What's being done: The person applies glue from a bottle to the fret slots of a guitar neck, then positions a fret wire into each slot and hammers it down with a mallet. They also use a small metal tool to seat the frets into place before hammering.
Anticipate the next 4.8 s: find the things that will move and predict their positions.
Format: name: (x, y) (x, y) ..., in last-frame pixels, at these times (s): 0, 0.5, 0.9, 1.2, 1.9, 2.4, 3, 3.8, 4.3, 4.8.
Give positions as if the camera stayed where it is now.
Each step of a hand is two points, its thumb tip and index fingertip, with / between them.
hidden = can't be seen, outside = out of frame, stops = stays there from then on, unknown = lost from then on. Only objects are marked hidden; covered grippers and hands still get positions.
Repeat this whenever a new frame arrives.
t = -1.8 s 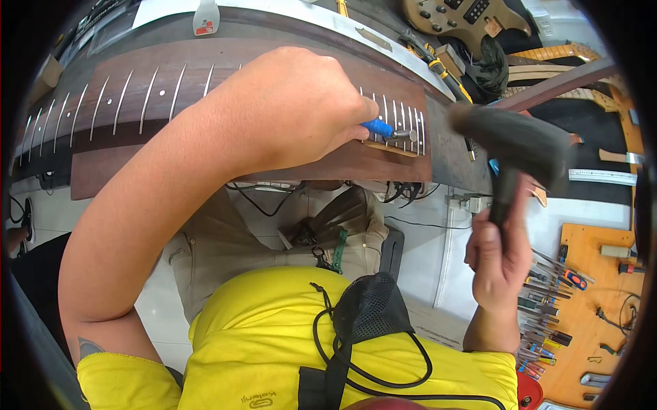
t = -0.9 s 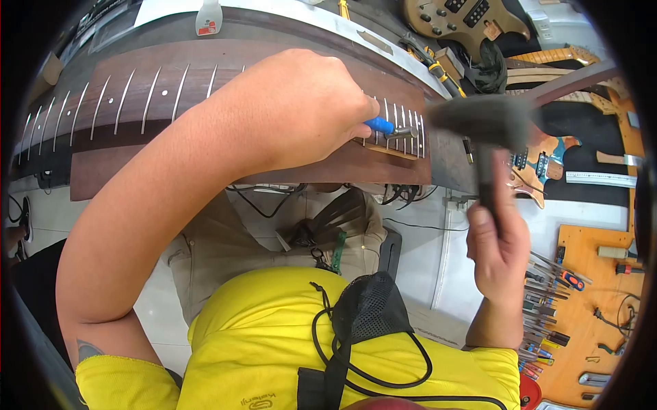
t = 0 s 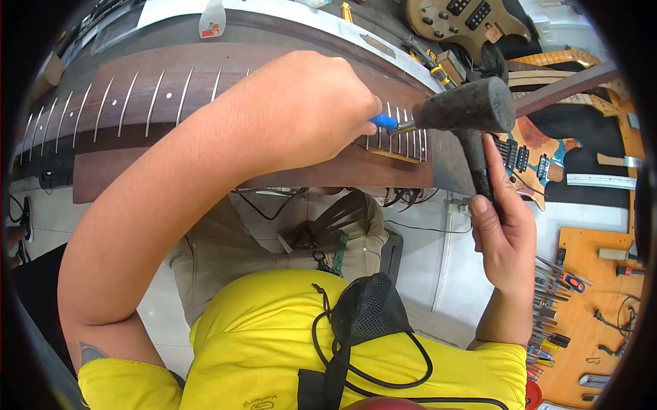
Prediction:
black mallet: (467, 119) (463, 111) (497, 94) (502, 84) (468, 86) (473, 89) (470, 124) (511, 160) (497, 165) (557, 180)
blue-handled metal fret setter: (388, 122) (389, 117) (389, 112) (388, 106) (388, 97) (388, 105) (390, 122) (388, 135) (388, 139) (399, 70)
left hand: (354, 122)/(356, 107) (357, 118)/(355, 104) (361, 114)/(353, 101) (364, 109)/(350, 99) (354, 102)/(345, 95) (351, 109)/(344, 101) (350, 113)/(352, 104) (346, 122)/(351, 114) (346, 122)/(358, 115) (384, 77)/(382, 75)
right hand: (495, 189)/(511, 135) (498, 181)/(512, 130) (496, 172)/(509, 118) (500, 162)/(512, 108) (508, 152)/(523, 104) (487, 160)/(504, 113) (467, 195)/(485, 143) (481, 223)/(510, 176) (473, 229)/(502, 182) (527, 223)/(548, 194)

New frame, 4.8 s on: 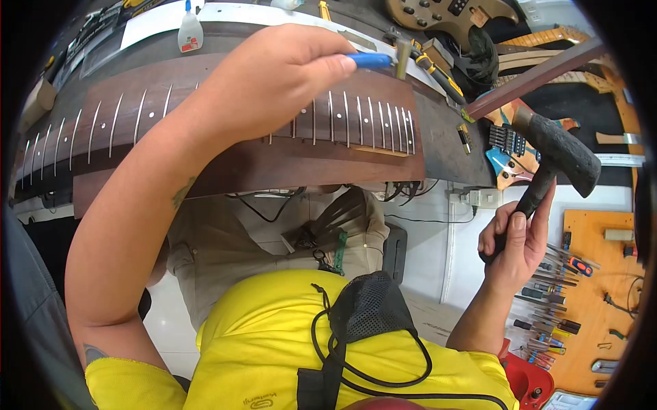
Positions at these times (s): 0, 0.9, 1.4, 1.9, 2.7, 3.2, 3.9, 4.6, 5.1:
black mallet: (552, 160) (475, 135) (454, 60) (463, 46) (467, 50) (448, 47) (456, 52) (492, 155) (458, 164)
blue-handled metal fret setter: (370, 61) (364, 84) (364, 87) (363, 83) (361, 68) (364, 84) (364, 81) (371, 134) (370, 136)
left hand: (353, 70)/(354, 69) (343, 87)/(347, 70) (325, 89)/(342, 75) (330, 85)/(340, 73) (336, 80)/(335, 68) (335, 88)/(340, 78) (337, 88)/(340, 78) (344, 122)/(361, 112) (343, 124)/(359, 114)
right hand: (523, 208)/(545, 176) (470, 192)/(484, 151) (472, 131)/(476, 82) (486, 112)/(485, 67) (484, 123)/(485, 75) (474, 118)/(474, 69) (475, 125)/(478, 77) (475, 218)/(500, 166) (451, 223)/(460, 178)

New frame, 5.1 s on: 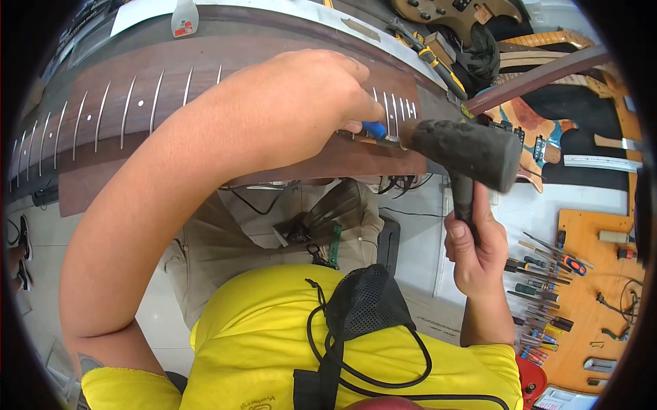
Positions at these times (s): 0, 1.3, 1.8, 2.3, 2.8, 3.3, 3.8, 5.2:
black mallet: (463, 162) (474, 116) (456, 102) (437, 91) (465, 75) (449, 63) (454, 44) (448, 123)
blue-handled metal fret setter: (376, 129) (373, 108) (373, 93) (372, 99) (369, 86) (370, 78) (369, 74) (341, 62)
left hand: (348, 116)/(365, 106) (345, 99)/(360, 86) (349, 89)/(361, 75) (350, 91)/(363, 77) (343, 81)/(353, 70) (350, 79)/(350, 72) (346, 73)/(341, 68) (174, 2)/outside
right hand: (455, 222)/(465, 176) (487, 183)/(507, 136) (468, 174)/(483, 122) (466, 158)/(476, 107) (486, 146)/(500, 99) (480, 131)/(483, 86) (491, 106)/(492, 63) (453, 156)/(461, 134)

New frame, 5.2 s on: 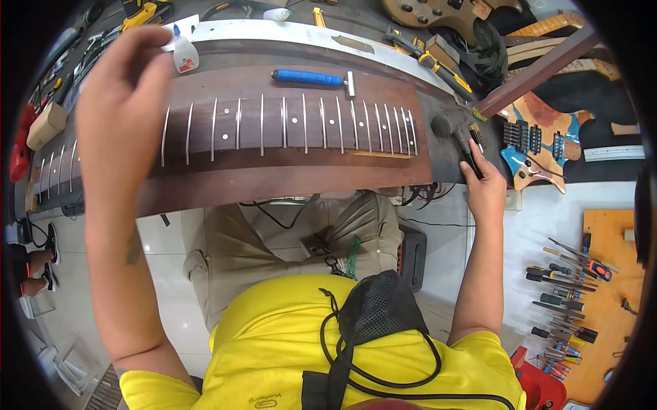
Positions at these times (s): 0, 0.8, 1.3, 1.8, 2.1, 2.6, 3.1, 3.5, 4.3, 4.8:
black mallet: (457, 128) (454, 124) (454, 125) (454, 125) (455, 125) (455, 126) (455, 125) (455, 125) (469, 146) (415, 141)
glue bottle with blue nozzle: (185, 54) (180, 56) (240, 56) (318, 69) (314, 81) (316, 86) (315, 87) (314, 85) (293, 66) (278, 53)
left hand: (163, 53)/(166, 38) (186, 61)/(170, 54) (208, 7)/(191, 17) (313, 58)/(324, 50) (321, 77)/(331, 68) (320, 81)/(327, 72) (324, 77)/(327, 64) (324, 82)/(331, 71) (255, 25)/(270, 20) (250, 29)/(259, 36)

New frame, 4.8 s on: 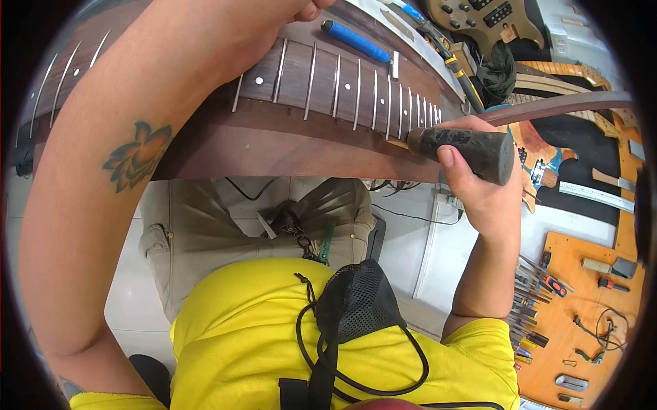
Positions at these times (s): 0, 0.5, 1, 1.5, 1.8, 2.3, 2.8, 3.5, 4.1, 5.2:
black mallet: (467, 150) (465, 153) (470, 143) (467, 109) (469, 104) (521, 175) (536, 191) (524, 156) (517, 146) (532, 133)
blue-handled metal fret setter: (360, 43) (360, 43) (360, 43) (360, 43) (360, 43) (360, 43) (360, 43) (397, 77) (404, 74) (407, 104)
glue bottle with blue nozzle: (395, 3) (376, 7) (371, 7) (397, 9) outside outside outside outside stops
left hand: outside outside outside outside outside outside (404, 20)/(418, 9) (398, 76)/(405, 54) (417, 66)/(391, 56) (400, 103)/(402, 80)
right hand: (433, 148)/(441, 138) (431, 154)/(437, 137) (438, 144)/(447, 139) (436, 105)/(448, 107) (434, 101)/(445, 101) (525, 187)/(505, 167) (537, 219)/(527, 188) (522, 208)/(520, 167) (523, 210)/(519, 156) (508, 204)/(525, 143)

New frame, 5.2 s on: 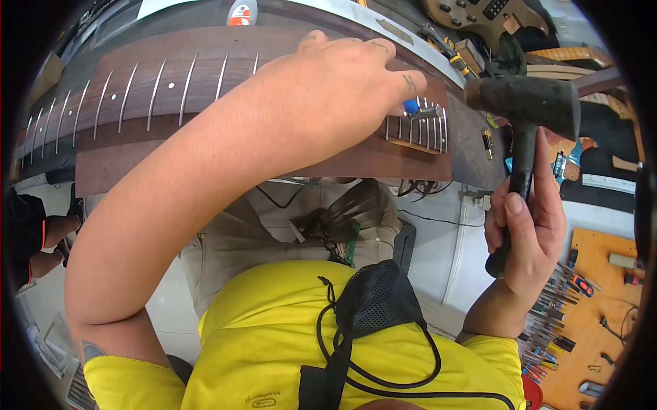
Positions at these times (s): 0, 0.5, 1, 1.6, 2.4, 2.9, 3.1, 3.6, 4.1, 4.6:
black mallet: (525, 117) (516, 101) (532, 101) (488, 90) (492, 74) (505, 146) (493, 147) (506, 134) (484, 128) (478, 131)
blue-handled metal fret setter: (412, 107) (412, 99) (412, 100) (410, 93) (408, 81) (377, 52) (363, 41) (340, 50) (340, 50) hidden
glue bottle with blue nozzle: (242, 12) (242, 12) (242, 12) (242, 12) (242, 12) (242, 12) (242, 12) (248, 0) (372, 12) (392, 50)
left hand: (393, 106)/(394, 85) (394, 96)/(394, 76) (394, 101)/(394, 79) (395, 90)/(396, 69) (393, 74)/(391, 57) (346, 37)/(340, 24) (327, 44)/(320, 33) (249, 3)/outside (370, 11)/outside (394, 44)/(390, 25)
right hand: (505, 191)/(522, 129) (499, 174)/(515, 114) (513, 177)/(533, 114) (491, 167)/(500, 105) (501, 146)/(504, 89) (496, 188)/(511, 151) (487, 186)/(499, 151) (500, 183)/(512, 145) (480, 181)/(492, 140) (474, 187)/(483, 144)

